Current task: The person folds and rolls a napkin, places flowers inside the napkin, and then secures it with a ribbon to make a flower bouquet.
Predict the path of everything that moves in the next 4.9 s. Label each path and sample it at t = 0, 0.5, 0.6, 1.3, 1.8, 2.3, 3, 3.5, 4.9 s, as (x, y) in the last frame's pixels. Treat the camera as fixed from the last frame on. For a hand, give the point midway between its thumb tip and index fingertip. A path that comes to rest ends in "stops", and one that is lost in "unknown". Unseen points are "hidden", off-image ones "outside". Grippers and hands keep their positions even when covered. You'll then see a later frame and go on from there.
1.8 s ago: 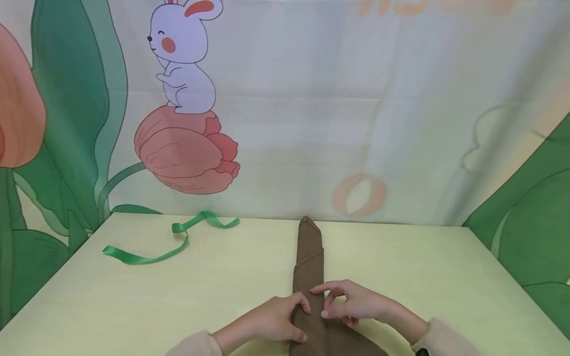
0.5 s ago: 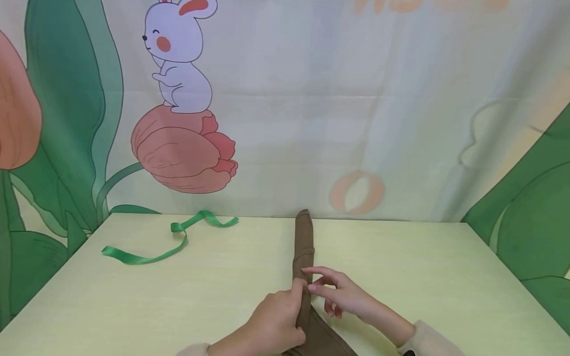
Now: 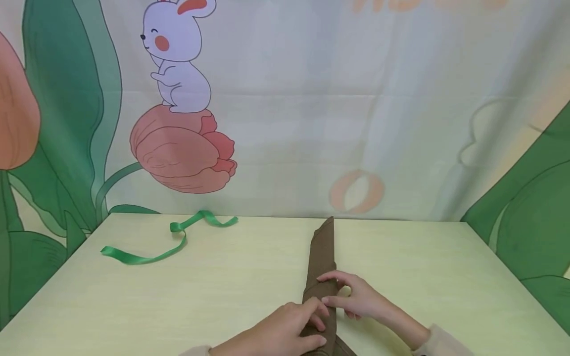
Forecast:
rolled brown napkin: (321, 284) (324, 288) (324, 288) (297, 292) stops
left hand: (323, 316) (315, 316) (316, 317) (288, 331) (287, 332) (287, 332) (296, 323) (294, 328) (296, 338)
right hand: (317, 281) (323, 294) (324, 294) (300, 299) (301, 251) (304, 232) (308, 297) (309, 337) (301, 337)

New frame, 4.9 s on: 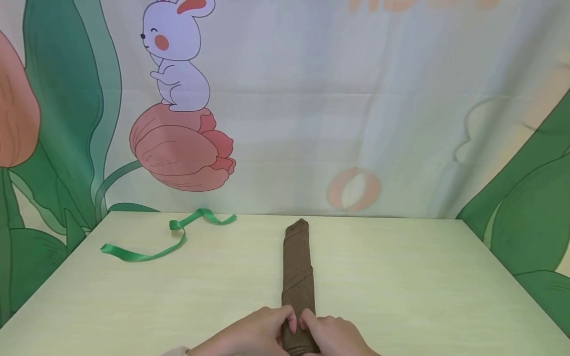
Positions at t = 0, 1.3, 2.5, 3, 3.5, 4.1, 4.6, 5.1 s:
rolled brown napkin: (298, 285) (298, 285) (319, 281) (310, 285) stops
left hand: (294, 332) (296, 324) (309, 319) (304, 332) stops
right hand: (299, 331) (306, 331) (319, 297) (314, 308) (309, 270) (306, 241) (300, 256) (301, 253)

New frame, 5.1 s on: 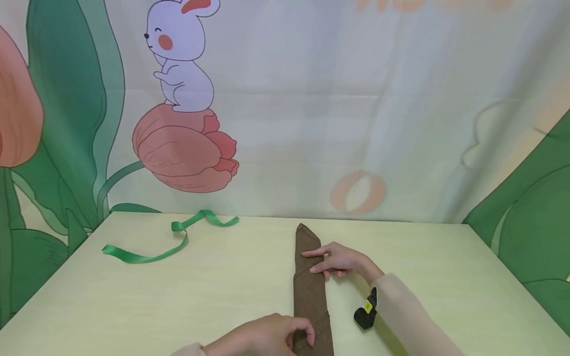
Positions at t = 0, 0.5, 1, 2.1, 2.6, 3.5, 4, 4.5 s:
green satin ribbon: (184, 238) (184, 238) (184, 238) (184, 238) (184, 238) (192, 226) (197, 229) (207, 229)
left hand: (307, 340) (305, 340) (299, 331) (207, 243) (194, 232) (208, 229) (209, 236) (215, 229)
right hand: (304, 257) (310, 237) (311, 275) (321, 316) (317, 319) stops

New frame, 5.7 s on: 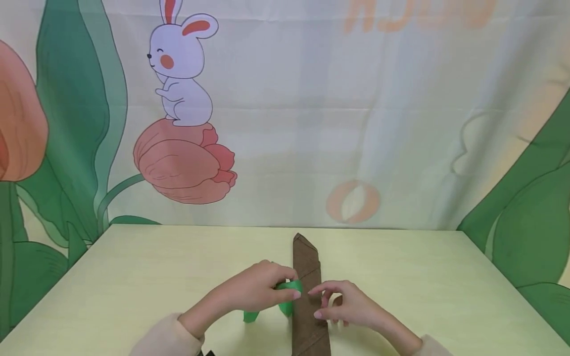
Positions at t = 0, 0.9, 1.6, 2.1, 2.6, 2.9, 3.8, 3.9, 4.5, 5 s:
green satin ribbon: (290, 290) (286, 255) (275, 259) (298, 268) (294, 267) (284, 264) (284, 248) (287, 250) (289, 244) (291, 233)
left hand: (293, 288) (285, 259) (264, 248) (292, 256) (288, 257) (274, 254) (252, 242) (252, 243) (242, 235) (252, 219)
right hand: (309, 296) (308, 304) (353, 306) (334, 278) (293, 293) (303, 302) (333, 254) (336, 255) (342, 239) (340, 222)

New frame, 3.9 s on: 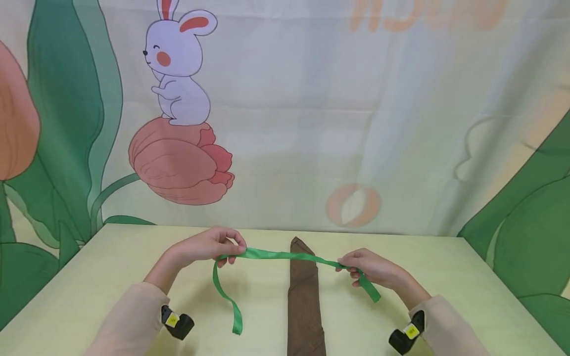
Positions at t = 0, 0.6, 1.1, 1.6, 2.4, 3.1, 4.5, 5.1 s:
green satin ribbon: (284, 255) (287, 249) (289, 237) (293, 233) (292, 235) (291, 232) (282, 266) (281, 283)
left hand: (248, 247) (238, 238) (249, 222) (255, 224) (254, 228) (250, 223) (247, 258) (238, 276)
right hand: (334, 260) (340, 244) (339, 226) (344, 226) (335, 230) (335, 219) (356, 269) (362, 284)

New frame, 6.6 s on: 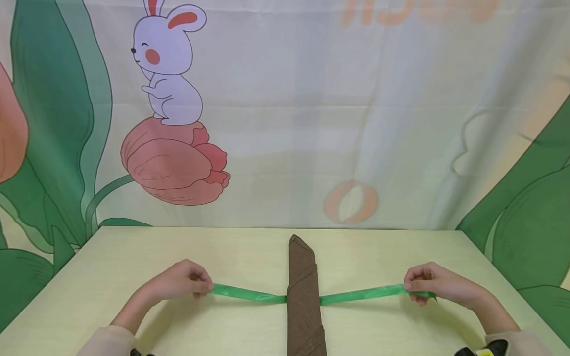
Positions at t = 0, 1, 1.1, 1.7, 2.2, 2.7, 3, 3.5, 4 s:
green satin ribbon: (281, 299) (281, 294) (280, 295) (278, 293) (276, 288) (277, 286) (279, 284) (281, 282) (293, 279)
left hand: (219, 279) (237, 249) (239, 248) (250, 246) (259, 246) (261, 247) (261, 246) (271, 243) (309, 239)
right hand: (398, 280) (361, 239) (350, 235) (287, 232) (268, 242) (270, 238) (275, 241) (312, 251) (352, 263)

